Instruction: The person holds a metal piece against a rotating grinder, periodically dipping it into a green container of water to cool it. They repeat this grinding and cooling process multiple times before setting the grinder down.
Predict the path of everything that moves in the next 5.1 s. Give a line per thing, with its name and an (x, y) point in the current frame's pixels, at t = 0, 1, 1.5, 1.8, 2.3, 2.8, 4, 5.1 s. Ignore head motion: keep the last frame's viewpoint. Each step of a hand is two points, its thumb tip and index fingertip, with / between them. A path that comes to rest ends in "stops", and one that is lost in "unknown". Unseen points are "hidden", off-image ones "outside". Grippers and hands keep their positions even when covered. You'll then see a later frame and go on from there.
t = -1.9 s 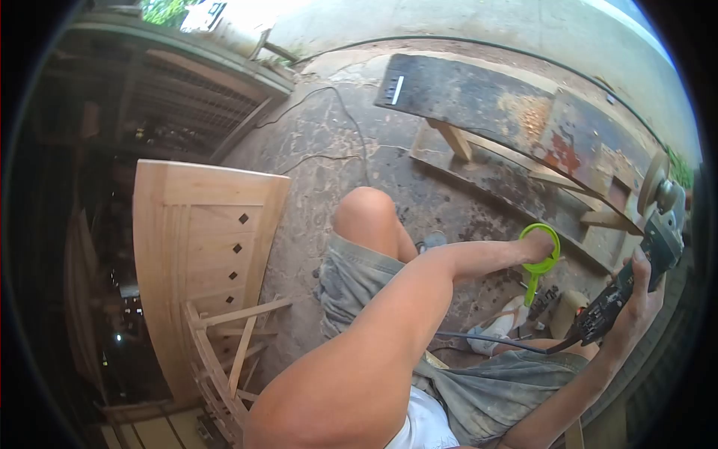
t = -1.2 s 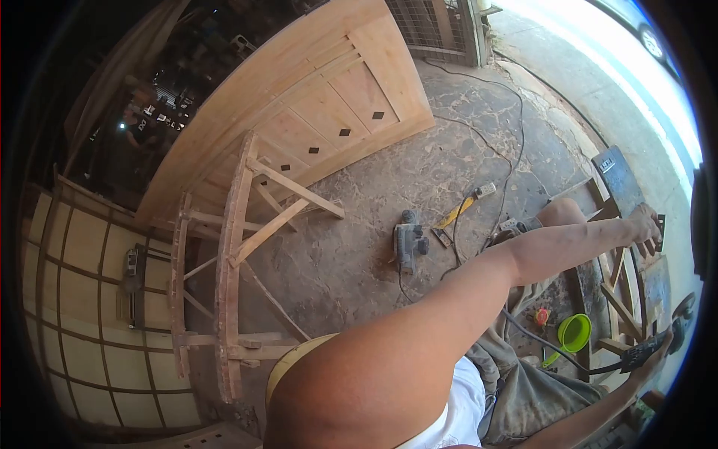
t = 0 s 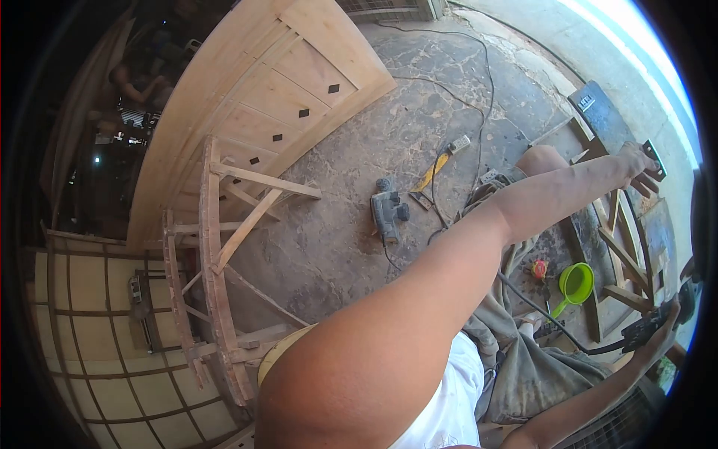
dark green angle grinder: (673, 309) (675, 289) (667, 288) (668, 285) (670, 283) stops
small rectangular metal planer blade: (654, 159) (666, 197) (669, 206) (670, 209) (670, 205) stops
left hand: (656, 166)/(657, 162) (667, 204)/(668, 203) (671, 217)/(670, 215) (671, 224)/(670, 221) (671, 219)/(672, 218) (671, 216)/(669, 215) (671, 219)/(671, 219) (670, 214)/(670, 212)
right hand: (674, 299)/(665, 300) (666, 286)/(668, 287) (661, 286)/(663, 287) (661, 284)/(663, 287) (661, 280)/(664, 284) stops

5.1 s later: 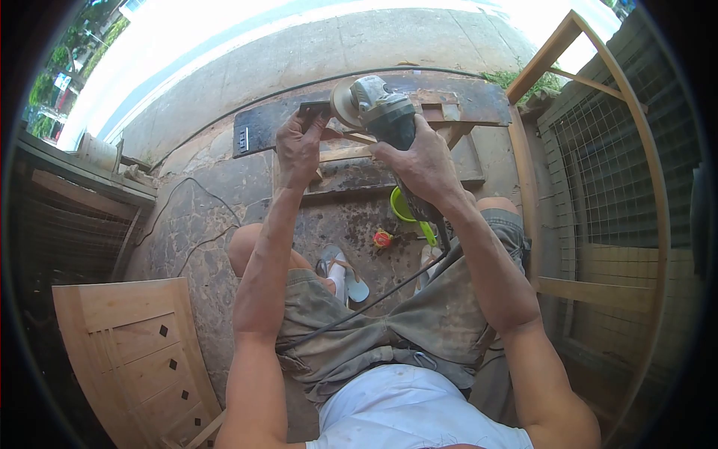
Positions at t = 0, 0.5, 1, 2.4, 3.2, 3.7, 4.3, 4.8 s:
left hand: (327, 112)/(330, 107) (330, 112)/(335, 106) (332, 113)/(338, 109) (324, 110)/(327, 105) (331, 112)/(335, 107) (330, 113)/(334, 107) (340, 113)/(347, 112) (338, 114)/(345, 112)

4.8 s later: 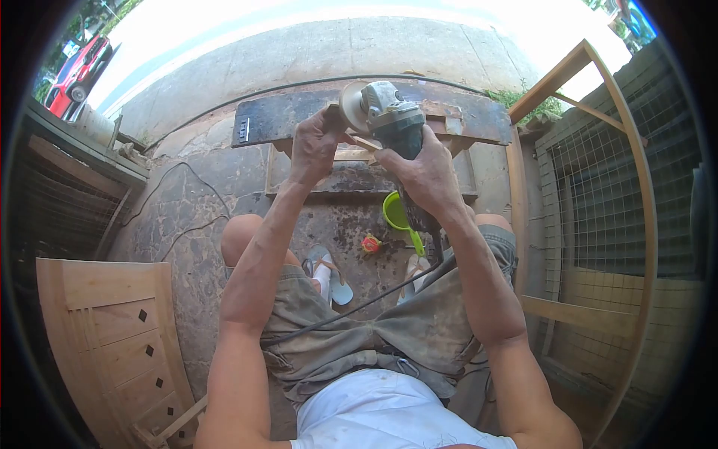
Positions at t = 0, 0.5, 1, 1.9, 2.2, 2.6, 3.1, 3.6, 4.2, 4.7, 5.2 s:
dark green angle grinder: (402, 131) (403, 132) (420, 130) (470, 123) (485, 123) (489, 122) (480, 118) (432, 122) (395, 135) stops
small rectangular metal planer blade: (333, 113) (333, 111) (314, 103) (354, 136) (397, 188) (396, 188) (394, 186) (300, 110) (311, 110) (317, 112) (320, 113)
left hand: (347, 115)/(354, 114) (344, 113)/(352, 111) (321, 108)/(325, 98) (360, 140)/(364, 141) (394, 198)/(389, 198) (403, 219)/(401, 222) (393, 189)/(386, 190) (305, 116)/(312, 109) (319, 113)/(324, 108) (335, 117)/(338, 115) (337, 117)/(342, 114)
right hand: (383, 154)/(403, 140) (386, 154)/(408, 140) (403, 146)/(423, 133) (453, 127)/(457, 121) (470, 123)/(474, 118) (475, 124)/(483, 132) (462, 124)/(467, 119) (412, 137)/(423, 127) (379, 152)/(401, 140) stops

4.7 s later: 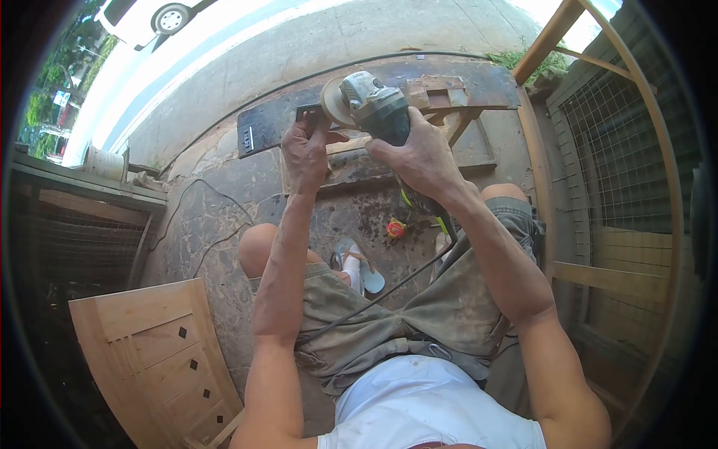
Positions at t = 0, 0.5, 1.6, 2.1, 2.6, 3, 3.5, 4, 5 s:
dark green angle grinder: (388, 122) (387, 121) (403, 118) (396, 120) stops
left hand: (328, 113)/(332, 110) (330, 113)/(336, 109) (322, 112)/(325, 107) (325, 112)/(327, 107) (330, 113)/(331, 107) (332, 114)/(334, 109) (332, 113)/(338, 111) (340, 116)/(347, 113) (342, 115)/(347, 108)
right hand: (374, 146)/(396, 126) (375, 146)/(398, 126) (389, 139)/(412, 122) (384, 143)/(404, 124) (384, 143)/(408, 125) (384, 143)/(406, 124) stops

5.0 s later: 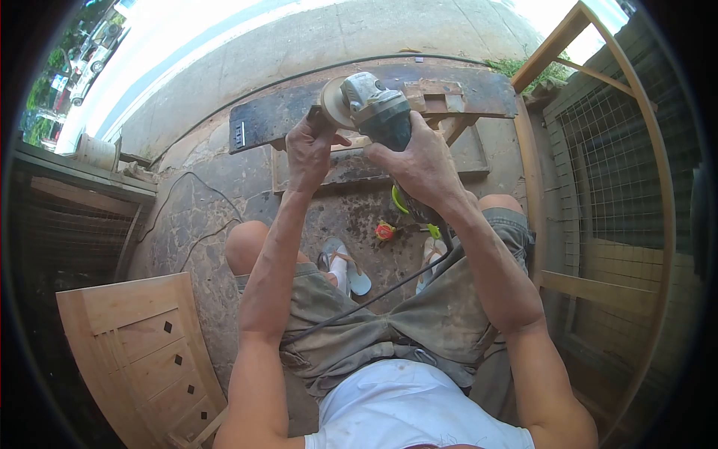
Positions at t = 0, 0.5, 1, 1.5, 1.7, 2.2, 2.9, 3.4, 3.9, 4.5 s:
dark green angle grinder: (388, 125) (391, 124) (406, 119) (397, 124) (396, 124) (396, 124) (390, 124) stops
small rectangular metal planer blade: (314, 113) (313, 111) (300, 107) (309, 108) (311, 109) (312, 109) (313, 111) stops
left hand: (336, 116)/(343, 108) (331, 115)/(336, 109) (312, 109)/(316, 104) (320, 112)/(324, 105) (322, 112)/(325, 106) (327, 113)/(330, 108) (331, 114)/(338, 110) (333, 114)/(340, 110) stops
right hand: (374, 149)/(397, 127) (380, 148)/(402, 129) (389, 140)/(414, 122) (381, 149)/(404, 128) (381, 148)/(403, 128) (380, 149)/(401, 127) (376, 149)/(399, 128) stops

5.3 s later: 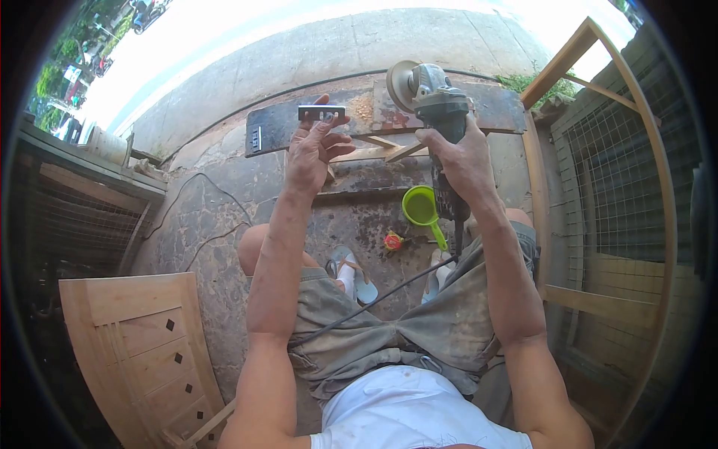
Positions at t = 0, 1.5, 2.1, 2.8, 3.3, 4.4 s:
dark green angle grinder: (445, 119) (500, 118) (493, 111) (432, 124) (402, 137) (403, 138)
small rectangular metal planer blade: (322, 113) hidden (380, 138) (310, 118) (319, 118) (326, 119)
left hand: (327, 118)/(328, 101) (425, 207)/(423, 210) (375, 147)/(379, 147) (317, 122)/(321, 116) (329, 121)/(330, 116) (337, 121)/(340, 120)
right hand: (424, 133)/(438, 123) (492, 117)/(491, 128) (481, 112)/(481, 113) (411, 140)/(424, 129) (387, 157)/(407, 139) (389, 159)/(409, 138)

